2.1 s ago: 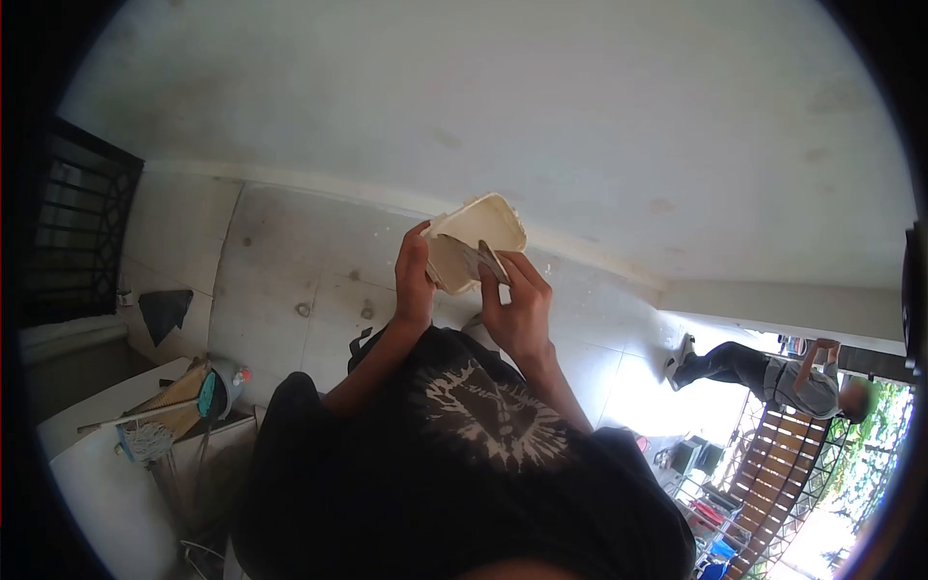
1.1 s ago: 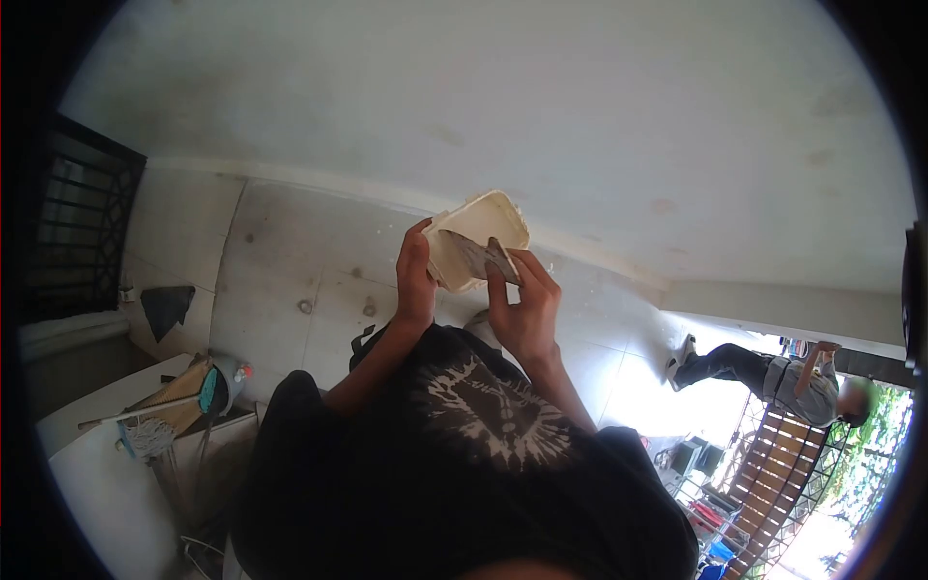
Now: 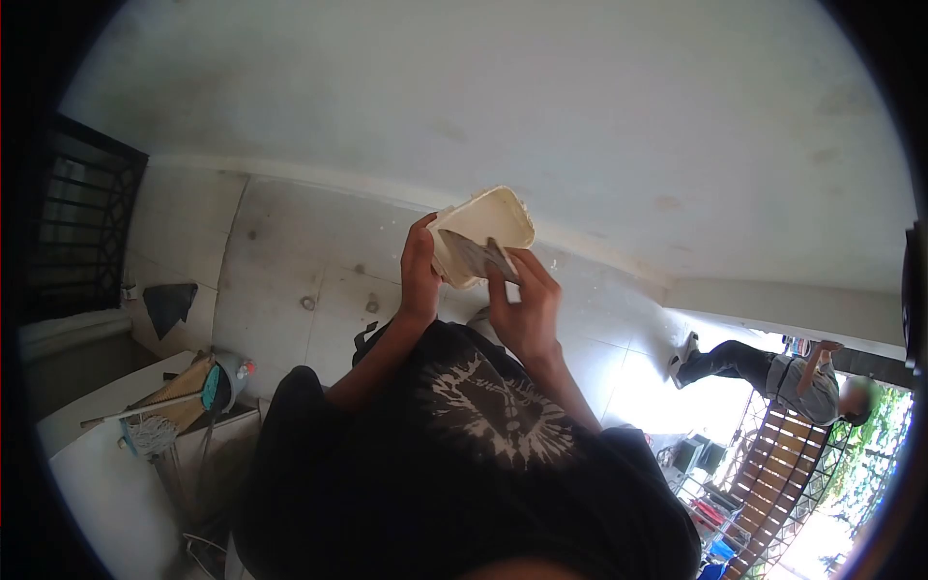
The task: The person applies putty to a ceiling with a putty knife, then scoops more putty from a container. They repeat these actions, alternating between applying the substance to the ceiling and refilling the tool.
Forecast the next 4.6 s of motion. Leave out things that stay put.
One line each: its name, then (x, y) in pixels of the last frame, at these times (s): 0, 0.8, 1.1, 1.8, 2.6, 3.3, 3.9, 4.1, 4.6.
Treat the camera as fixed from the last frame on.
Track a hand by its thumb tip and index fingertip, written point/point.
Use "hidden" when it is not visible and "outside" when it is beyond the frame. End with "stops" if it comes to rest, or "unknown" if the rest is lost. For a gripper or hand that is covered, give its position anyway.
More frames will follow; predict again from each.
metal putty knife: (478, 257) (479, 252) (490, 252) (487, 244) (490, 240) (495, 240) (500, 243) (488, 246) (496, 247)
right hand: (495, 266)/(496, 250) (490, 260)/(492, 244) (500, 258)/(504, 243) (500, 252)/(501, 239) (499, 247)/(501, 234) (506, 239)/(505, 244) (510, 250)/(511, 239) (501, 252)/(503, 243) (507, 248)/(505, 240)

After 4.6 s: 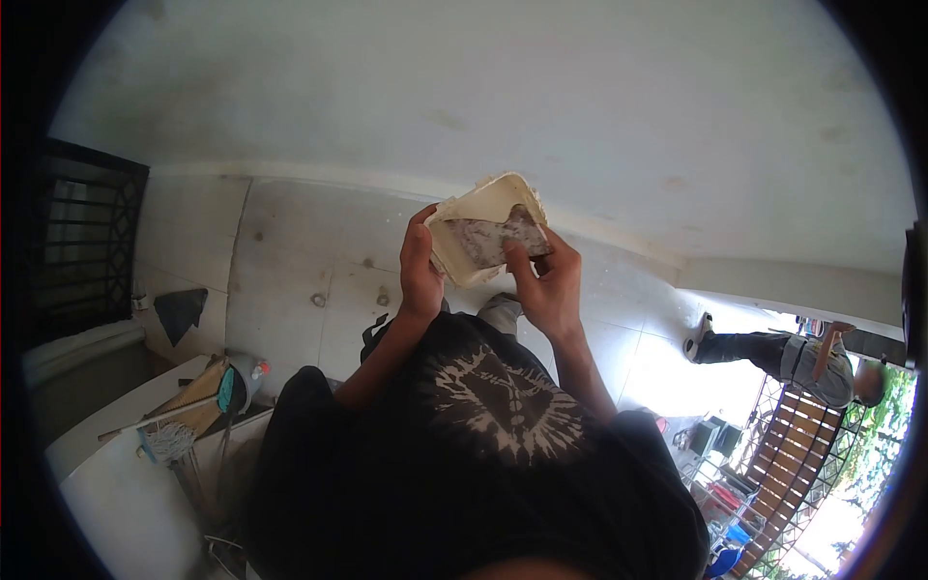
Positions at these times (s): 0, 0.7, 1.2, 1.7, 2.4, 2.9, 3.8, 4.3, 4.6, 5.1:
cream plastic putty container: (484, 229) (484, 234) (484, 230) (477, 211) (465, 191) (472, 186) (488, 204) (486, 202) (487, 201) (495, 205)
metal putty knife: (499, 239) (500, 245) (562, 225) (534, 219) (511, 208) (501, 210) (509, 236) (507, 238) (511, 241) (510, 246)
left hand: (412, 225)/(440, 205) (413, 230)/(442, 208) (416, 228)/(442, 208) (411, 216)/(436, 193) (390, 201)/(421, 174) (395, 197)/(429, 171) (405, 205)/(445, 182) (400, 207)/(440, 178) (400, 206)/(444, 179) (409, 202)/(454, 179)
right hand: (510, 240)/(508, 232) (512, 249)/(512, 239) (576, 235)/(573, 231) (565, 231)/(555, 224) (545, 222)/(557, 187) (532, 238)/(570, 183) (665, 238)/(661, 216) (681, 244)/(659, 263) (657, 240)/(634, 261) (657, 252)/(631, 266)

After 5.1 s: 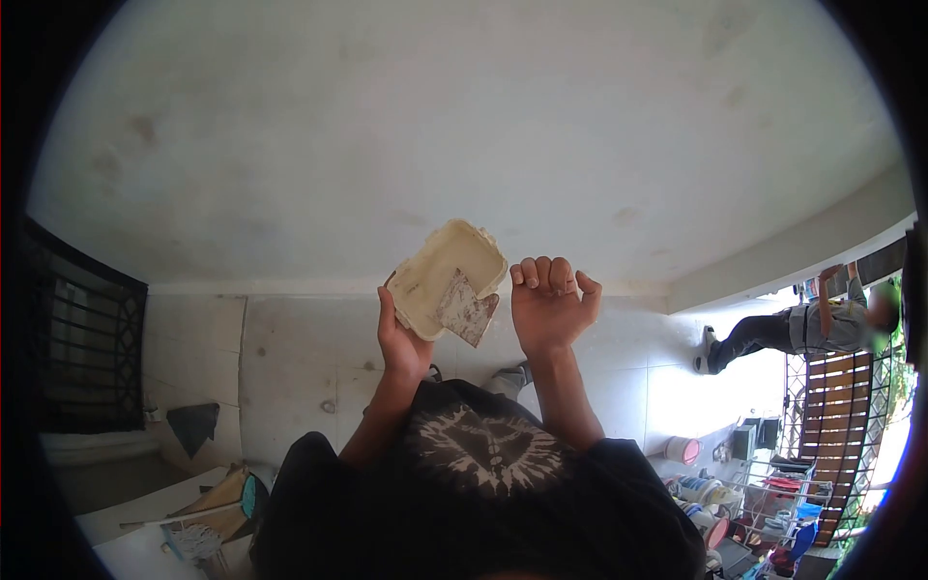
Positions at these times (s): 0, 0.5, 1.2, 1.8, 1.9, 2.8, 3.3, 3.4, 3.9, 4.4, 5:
cream plastic putty container: (447, 278) (449, 281) (449, 281) (446, 279) (442, 276) (453, 279) (444, 279) (440, 281) (425, 271) (431, 271) (441, 273)
metal putty knife: (467, 309) (470, 309) (469, 312) (464, 315) (461, 312) (459, 322) (458, 318) (452, 318) (457, 291) (458, 287) (445, 294)
left hand: (377, 289)/(411, 265) (381, 290)/(412, 267) (380, 293)/(411, 268) (372, 292)/(407, 265) (372, 290)/(403, 264) (379, 285)/(422, 263) (371, 280)/(408, 259) (367, 281)/(400, 262) (364, 295)/(380, 268) (371, 293)/(385, 269) (375, 284)/(399, 261)
right hand: (582, 273)/(565, 293) (580, 274)/(566, 294) (584, 277)/(567, 293) (527, 277)/(524, 267) (510, 281)/(512, 261) (530, 274)/(536, 263) (526, 277)/(526, 265) (518, 283)/(515, 271) (477, 332)/(495, 267) (475, 284)/(478, 303) (456, 292)/(466, 294)

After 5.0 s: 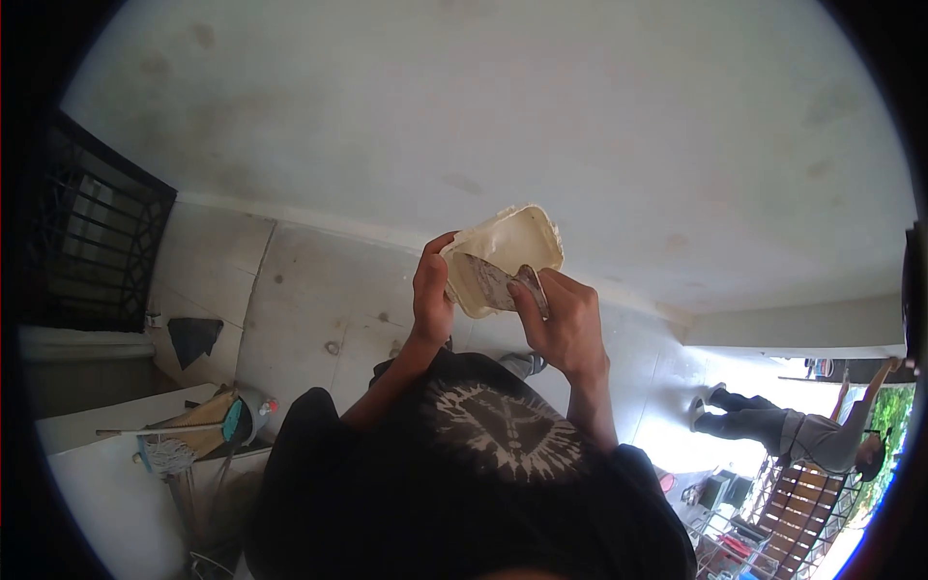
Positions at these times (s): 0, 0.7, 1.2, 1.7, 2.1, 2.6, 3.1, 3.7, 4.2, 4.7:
cream plastic putty container: (500, 260) (507, 265) (512, 269) (516, 271) (515, 272) (515, 269) (509, 267) (505, 261) stops
metal putty knife: (505, 287) (516, 281) (523, 282) (534, 289) (555, 289) (544, 292) (547, 293) (563, 288) (573, 288) (566, 277)
right hand: (517, 288)/(525, 292) (531, 278)/(542, 286) (543, 271)/(545, 289) (551, 292)/(558, 294) (578, 295)/(581, 299) (566, 308)/(563, 311) (567, 316)/(567, 317) (592, 291)/(582, 317) (603, 291)/(595, 313) (598, 277)/(589, 306)

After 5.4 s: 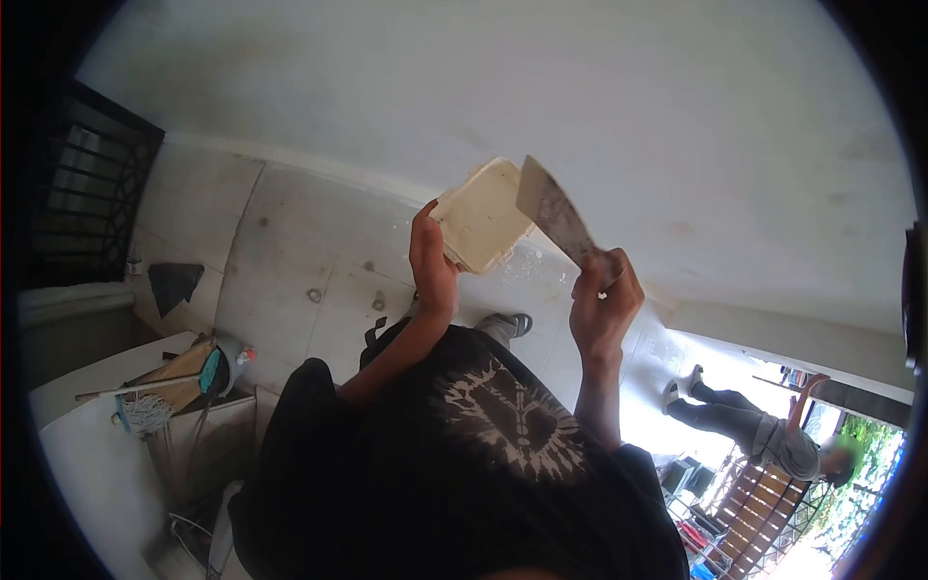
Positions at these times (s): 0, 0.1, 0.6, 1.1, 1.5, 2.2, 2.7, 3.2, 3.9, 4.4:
cream plastic putty container: (484, 215) (487, 215) (492, 221) (493, 223) (495, 230) (498, 227) (500, 227) stops
metal putty knife: (561, 222) (548, 249) (553, 271) (617, 251) (573, 238) (528, 252) (512, 257) (505, 262) (499, 262) (515, 258)
left hand: (423, 219)/(441, 199) (422, 214)/(443, 196) (427, 215)/(449, 199) (431, 223)/(450, 202) (441, 229)/(462, 209) (436, 230)/(455, 207) unknown
right hand: (592, 252)/(589, 258) (560, 269)/(562, 253) (592, 305)/(575, 279) (641, 270)/(642, 267) (613, 252)/(600, 259) (550, 278)/(553, 269) (535, 285)/(538, 275) (530, 289)/(530, 276) (525, 288)/(527, 274) (538, 289)/(541, 275)

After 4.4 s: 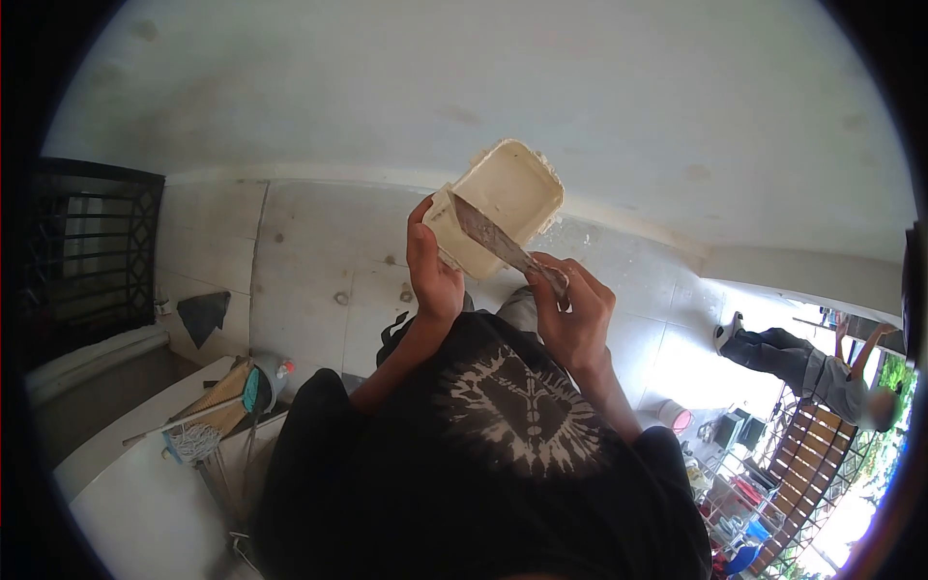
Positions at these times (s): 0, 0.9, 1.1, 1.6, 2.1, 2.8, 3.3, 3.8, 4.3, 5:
metal putty knife: (503, 244) (505, 257) (499, 267) (503, 266) (501, 260) (503, 253) (504, 246) (510, 249) stops
right hand: (534, 274)/(535, 257) (538, 286)/(538, 271) (532, 292)/(532, 275) (534, 293)/(533, 278) (535, 288)/(533, 273) (539, 283)/(537, 270) (543, 275)/(538, 271) (541, 276)/(538, 276) (535, 282)/(533, 272) (537, 286)/(535, 276)

